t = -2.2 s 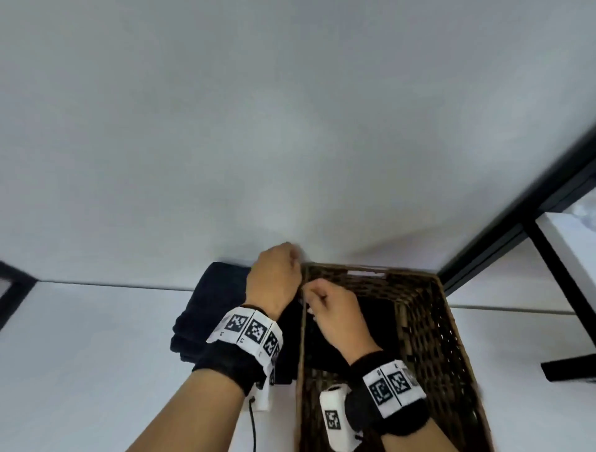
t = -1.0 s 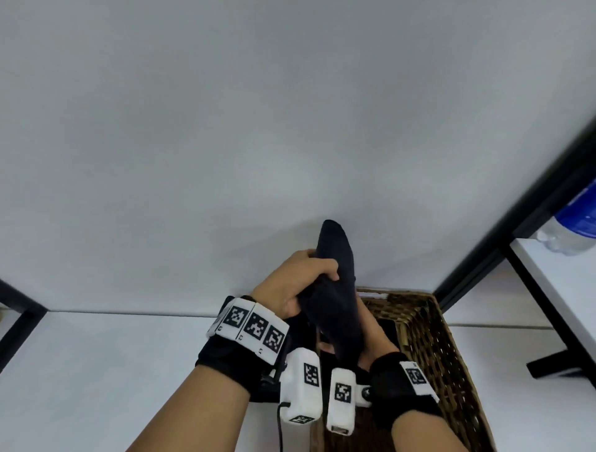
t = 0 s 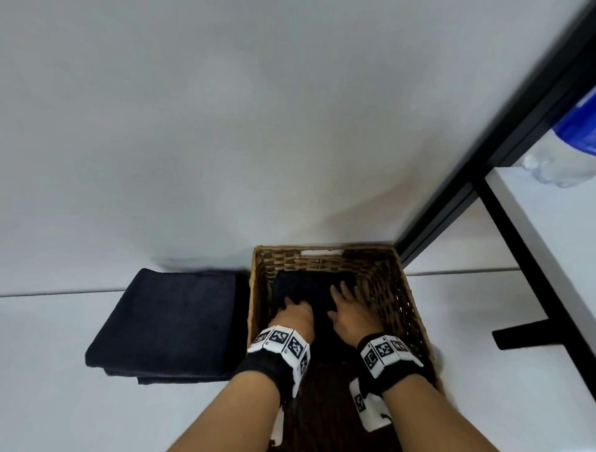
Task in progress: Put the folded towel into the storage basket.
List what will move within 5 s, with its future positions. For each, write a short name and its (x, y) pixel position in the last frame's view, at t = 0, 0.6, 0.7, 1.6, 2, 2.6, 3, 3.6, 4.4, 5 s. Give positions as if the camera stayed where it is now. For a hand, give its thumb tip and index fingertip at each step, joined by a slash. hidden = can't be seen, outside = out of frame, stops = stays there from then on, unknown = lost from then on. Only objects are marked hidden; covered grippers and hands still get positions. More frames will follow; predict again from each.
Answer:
folded navy towel: (319, 308) (302, 324) (302, 324) hidden hidden hidden hidden hidden hidden hidden
folded navy towel: (175, 322) (172, 331) (172, 334) (309, 307) (311, 305) (268, 327) (268, 327) (268, 327) hidden hidden
folded navy towel: hidden hidden hidden (163, 335) (163, 335) (163, 335) (151, 343) (171, 283) (307, 309) (287, 320)
left hand: (304, 331)/(301, 304) (143, 312)/(125, 293) (144, 306)/(127, 290) (278, 258)/(265, 233) (305, 330)/(297, 292) (191, 258)/(188, 251) (154, 311)/(135, 307) (203, 233)/(186, 167) (293, 327)/(288, 287) (194, 279)/(186, 264)
right hand: (332, 310)/(335, 286) (188, 324)/(194, 307) (194, 329)/(196, 311) (349, 259)/(359, 246) (322, 299)/(329, 276) (256, 267)/(248, 266) (202, 324)/(203, 306) (251, 249)/(230, 266) (315, 302)/(320, 273) (275, 269)/(273, 256)

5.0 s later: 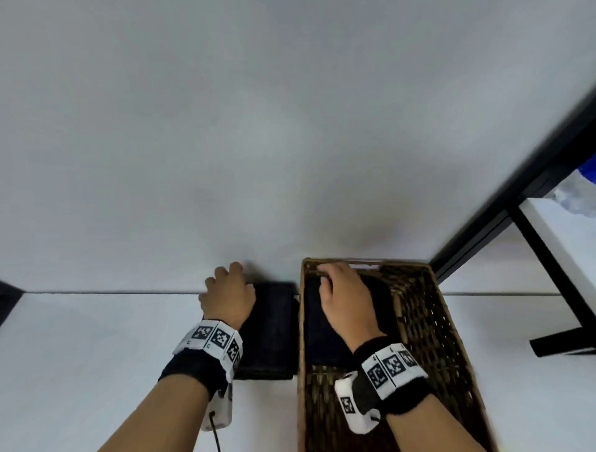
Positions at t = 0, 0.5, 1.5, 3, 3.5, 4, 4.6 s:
folded navy towel: (265, 329) (239, 328) (362, 300) (309, 309) (309, 309) hidden hidden
folded navy towel: hidden hidden (227, 323) (218, 326) (240, 261) (352, 308) (327, 302)
left hand: (254, 283)/(246, 270) (232, 317)/(218, 306) (335, 275)/(315, 231) (235, 318)/(225, 320) (289, 248)/(300, 194) (338, 305)/(328, 261) (307, 281)/(308, 267)
right hand: (328, 278)/(324, 267) (263, 335)/(259, 318) (392, 267)/(393, 265) (251, 331)/(253, 317) (325, 247)/(296, 259) (371, 287)/(382, 265) (354, 290)/(357, 273)

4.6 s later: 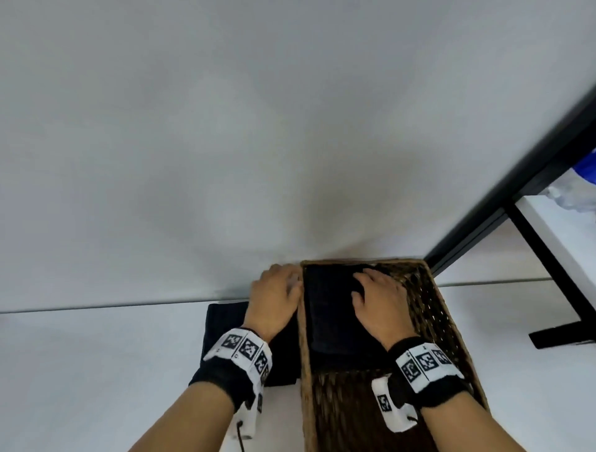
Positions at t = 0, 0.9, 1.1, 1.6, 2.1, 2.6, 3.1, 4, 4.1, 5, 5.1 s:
folded navy towel: (256, 342) (233, 308) (287, 282) (358, 320) (342, 314) (342, 314) (342, 314) hidden hidden hidden hidden
folded navy towel: hidden hidden hidden (239, 334) (239, 334) (241, 340) (246, 311) (359, 319) (359, 317) stops
left hand: (307, 286)/(307, 271) (260, 290)/(249, 239) (309, 255)/(294, 184) (342, 311)/(332, 267) (318, 280)/(312, 261) (234, 341)/(217, 336) (255, 296)/(245, 259) (343, 305)/(341, 272) (340, 302)/(346, 275) (282, 279)/(282, 261) (240, 304)/(232, 290)
right hand: (353, 292)/(355, 274) (277, 289)/(273, 287) (338, 258)/(317, 265) (373, 289)/(379, 269) (355, 292)/(356, 276) (258, 327)/(261, 315) (269, 302)/(267, 307) (377, 294)/(375, 281) (370, 294)/(373, 282) (346, 279)/(345, 262) (282, 288)/(278, 277)

